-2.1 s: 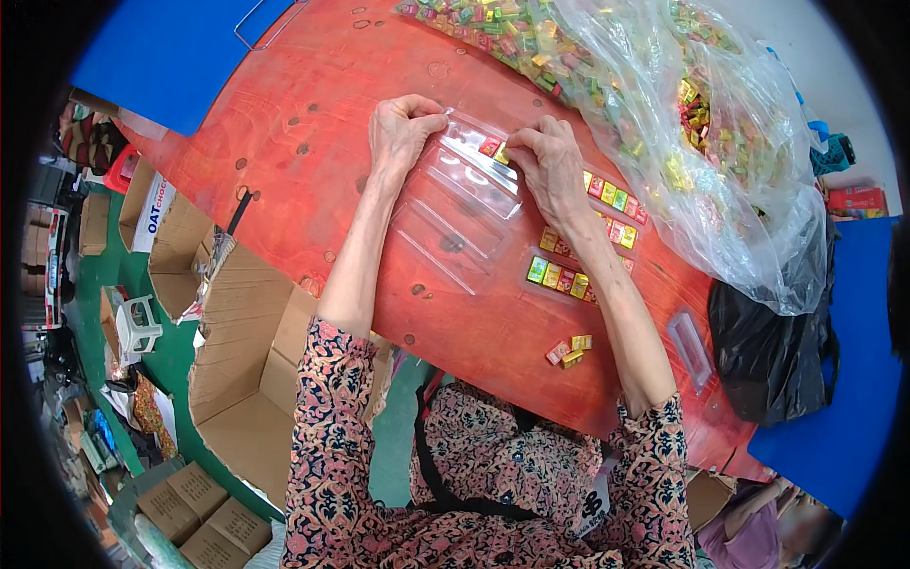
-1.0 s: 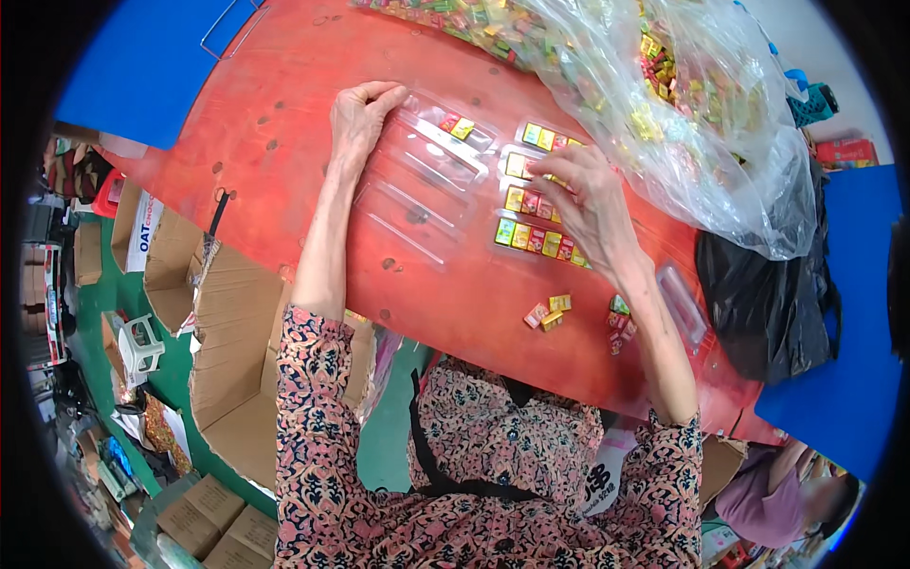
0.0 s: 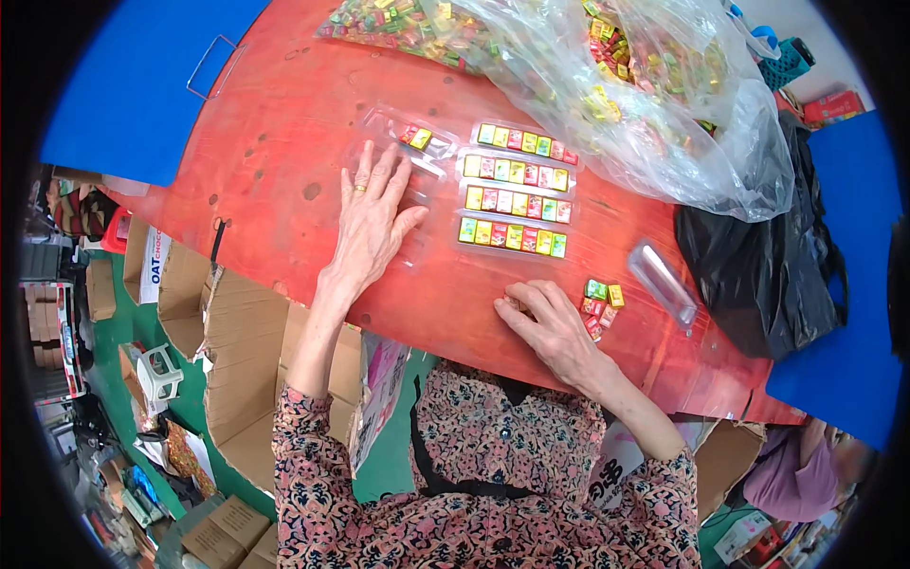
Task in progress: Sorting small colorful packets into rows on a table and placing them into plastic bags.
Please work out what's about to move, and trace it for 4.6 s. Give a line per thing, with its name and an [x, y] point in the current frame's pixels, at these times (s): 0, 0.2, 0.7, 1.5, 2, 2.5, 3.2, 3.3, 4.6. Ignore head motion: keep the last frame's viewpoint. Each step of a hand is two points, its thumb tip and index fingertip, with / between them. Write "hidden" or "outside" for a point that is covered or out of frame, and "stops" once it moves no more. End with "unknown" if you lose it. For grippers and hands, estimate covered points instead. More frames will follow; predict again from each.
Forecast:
yellow candy packet: [616, 294] [616, 294] [616, 294] [622, 297] [622, 305] [620, 307] [575, 319] [574, 316] hidden
left hand: [419, 209]/[403, 160] [416, 205]/[401, 159] [501, 304]/[506, 283] [537, 294]/[554, 307] [581, 313]/[582, 297] [570, 319]/[565, 311] [577, 322]/[579, 315] [575, 321]/[577, 313] [549, 349]/[545, 339]
right hand: [520, 329]/[505, 302] [518, 330]/[504, 302] [514, 332]/[507, 304] [580, 327]/[614, 284] [596, 329]/[627, 295] [622, 317]/[626, 300] [586, 328]/[583, 316] [585, 326]/[582, 314] [510, 163]/[505, 160]

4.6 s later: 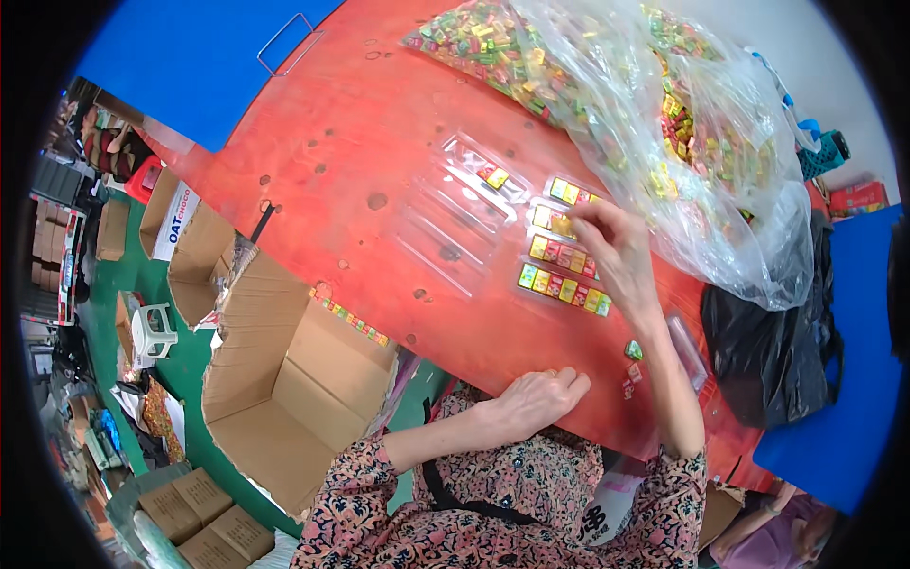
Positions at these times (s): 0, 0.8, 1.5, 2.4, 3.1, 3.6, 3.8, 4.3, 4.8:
red candy packet: hidden [462, 154] [520, 179] [507, 190] [504, 182] stops
yellow candy packet: hidden [516, 183] [537, 181] hidden [535, 182] [517, 192] [518, 192] [512, 192] [507, 189]
left hand: [572, 395]/[571, 386] [457, 155]/[460, 152] [511, 174]/[512, 172] [484, 176]/[497, 165] [475, 160]/[475, 149] [474, 164]/[475, 161] [474, 166]/[477, 161] [469, 161]/[471, 161] [469, 162]/[470, 157]
right hand: [578, 223]/[573, 218] [530, 174]/[528, 169] [541, 163]/[533, 171] [515, 178]/[518, 173] [536, 177]/[535, 164] [524, 182]/[532, 181] [523, 184]/[529, 181] [519, 182]/[522, 181] [515, 187]/[520, 182]

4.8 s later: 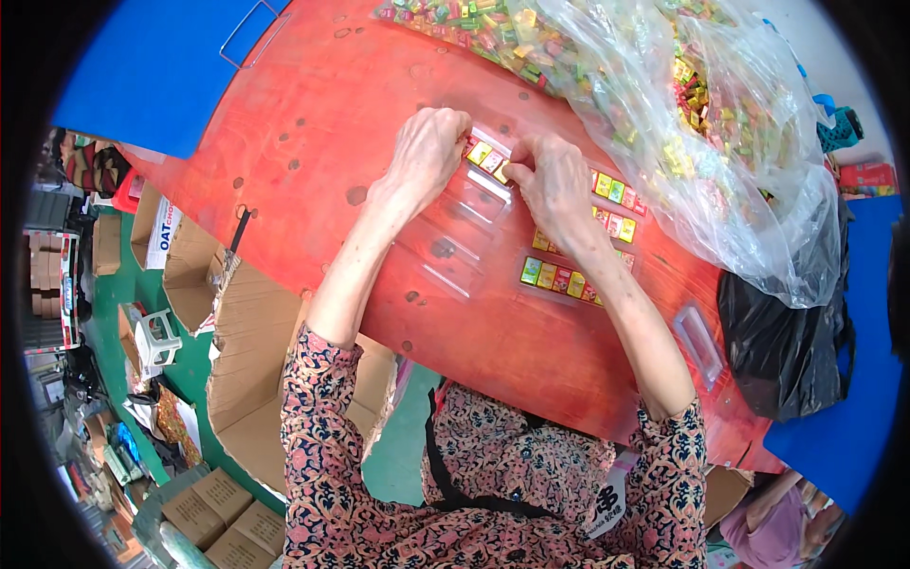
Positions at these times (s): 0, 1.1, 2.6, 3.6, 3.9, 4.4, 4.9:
green candy packet: hidden [651, 344] [616, 355] [599, 356] [593, 288] hidden hidden
left hand: [458, 141]/[459, 134] [548, 266]/[558, 262] [590, 348]/[599, 342] [577, 344]/[585, 358] [562, 324]/[581, 328] [561, 362]/[575, 359] [573, 368]/[585, 366]
right hand: [512, 166]/[518, 160] [641, 350]/[656, 331] [611, 355]/[620, 348] [588, 363]/[589, 340] [582, 292]/[570, 279] [686, 70]/[685, 63] [670, 78]/[669, 66]

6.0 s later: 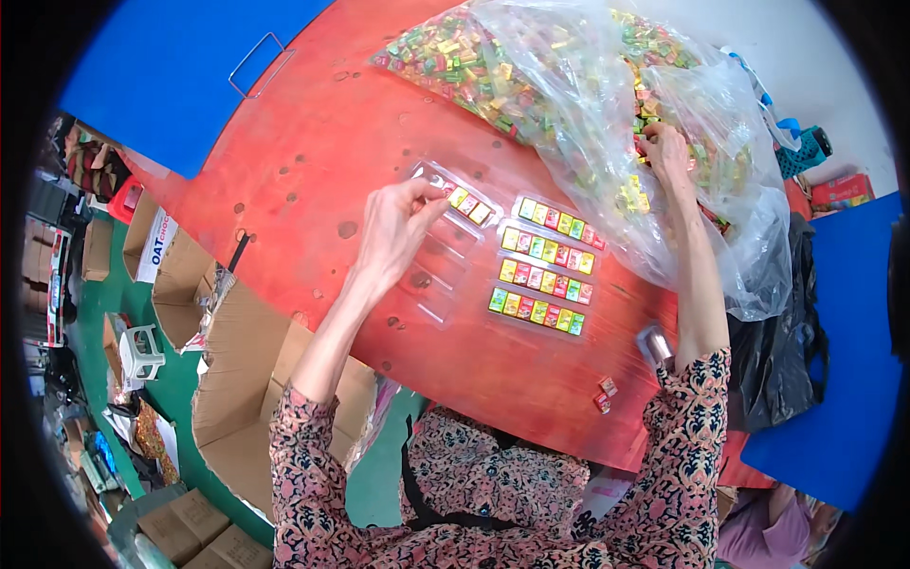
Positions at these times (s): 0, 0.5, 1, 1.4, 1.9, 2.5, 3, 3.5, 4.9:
pink-red candy packet: hidden hidden hidden hidden hidden hidden hidden [411, 184] [358, 188]
yellow candy packet: hidden hidden hidden hidden hidden hidden hidden [429, 185] [375, 175]
green candy packet: hidden hidden [502, 205] [483, 214] [480, 217] stops
left hand: [444, 204]/[441, 202] [464, 193]/[459, 187] [406, 159]/[399, 157] [411, 163]/[398, 164] unknown
right hand: [638, 141]/[645, 136] [652, 119]/[652, 122] [508, 203]/[514, 193] [496, 214]/[495, 202] [495, 216]/[488, 204] [496, 217]/[496, 211] [489, 185]/[485, 196] [444, 176]/[441, 161] [432, 174]/[431, 168]

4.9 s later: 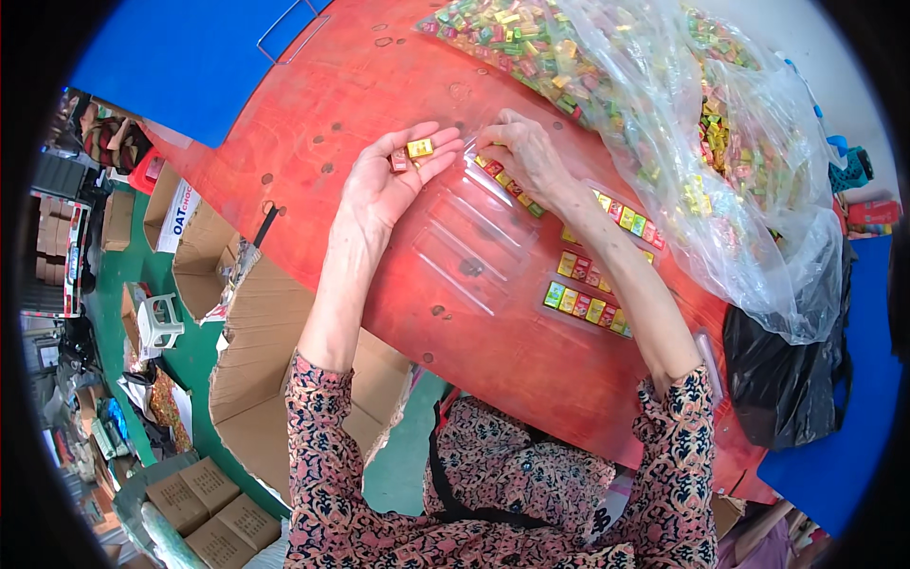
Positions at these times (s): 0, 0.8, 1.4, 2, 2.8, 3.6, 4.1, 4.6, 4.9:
pink-red candy packet: [400, 161] hidden hidden hidden [402, 220] [386, 218] [437, 242] [498, 272] [503, 281]
yellow candy packet: [419, 148] [456, 169] [470, 185] [482, 202] [413, 211] [397, 210] [457, 219] [516, 266] [522, 284]
green candy packet: hidden [507, 147] [500, 164] [506, 183] [436, 187] [416, 193] [484, 200] [548, 256] [561, 262]
green candy packet: hidden hidden hidden hidden [552, 125] [474, 150] stops
left hand: [402, 131]/[435, 126] [464, 142]/[477, 138] [489, 153]/[494, 152] [491, 167]/[501, 166] [409, 181]/[427, 175] [378, 177]/[408, 182] [421, 179]/[472, 189] [489, 230]/[540, 236] [520, 261]/[535, 251]
right hand: [483, 151]/[482, 144] [512, 139]/[507, 125] [619, 106]/[607, 98] [691, 133]/[688, 115] [552, 123]/[547, 118] [490, 143]/[488, 133] [493, 182]/[489, 175] [551, 263]/[544, 248] [566, 275]/[555, 257]

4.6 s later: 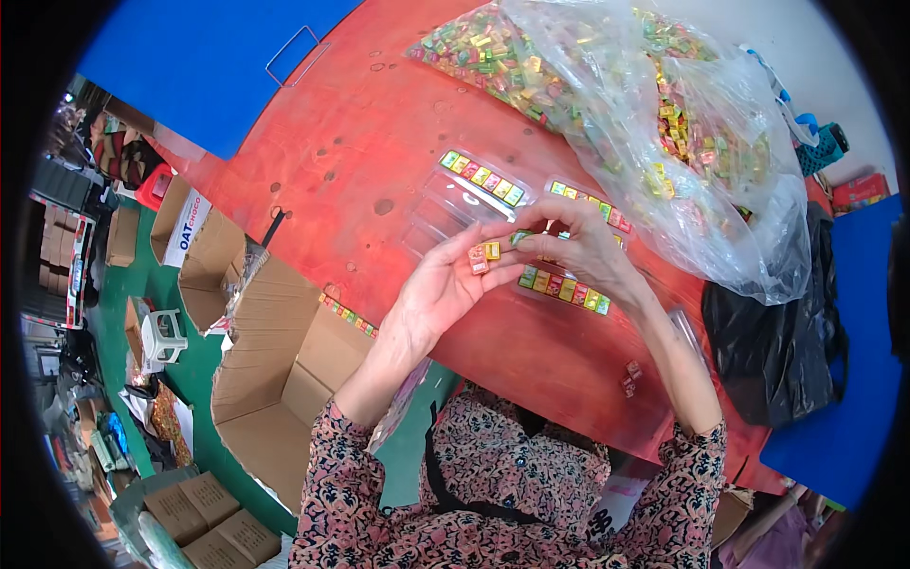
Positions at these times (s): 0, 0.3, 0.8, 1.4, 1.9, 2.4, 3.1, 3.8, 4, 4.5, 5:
pink-red candy packet: [479, 259] [484, 267] [491, 280] hidden hidden [480, 206] [475, 209] [473, 213] [473, 213] hidden hidden
yellow candy packet: [493, 250] [497, 263] [504, 272] [404, 246] [447, 201] [426, 190] [459, 205] [458, 200] [466, 193] [507, 182] [476, 200]
green candy packet: [520, 239] [531, 242] [537, 252] [572, 189] hidden hidden hidden hidden hidden hidden hidden
left hand: [468, 218]/[514, 224] [494, 241]/[509, 234] [497, 244]/[517, 249] [393, 233]/[415, 220] [475, 194]/[473, 201] [423, 173]/[432, 174] [458, 195]/[463, 185] [450, 191]/[459, 183] [458, 182]/[470, 180] [519, 156]/[530, 165] [485, 174]/[494, 180]
right hand: [523, 245]/[517, 232] [536, 252]/[526, 238] [534, 263]/[521, 244] [578, 185]/[571, 184] [488, 198]/[479, 192] [487, 197]/[488, 197] [493, 204]/[496, 197] [657, 122]/[654, 114] [689, 130]/[686, 123] [682, 130]/[680, 130] [668, 146]/[662, 135]

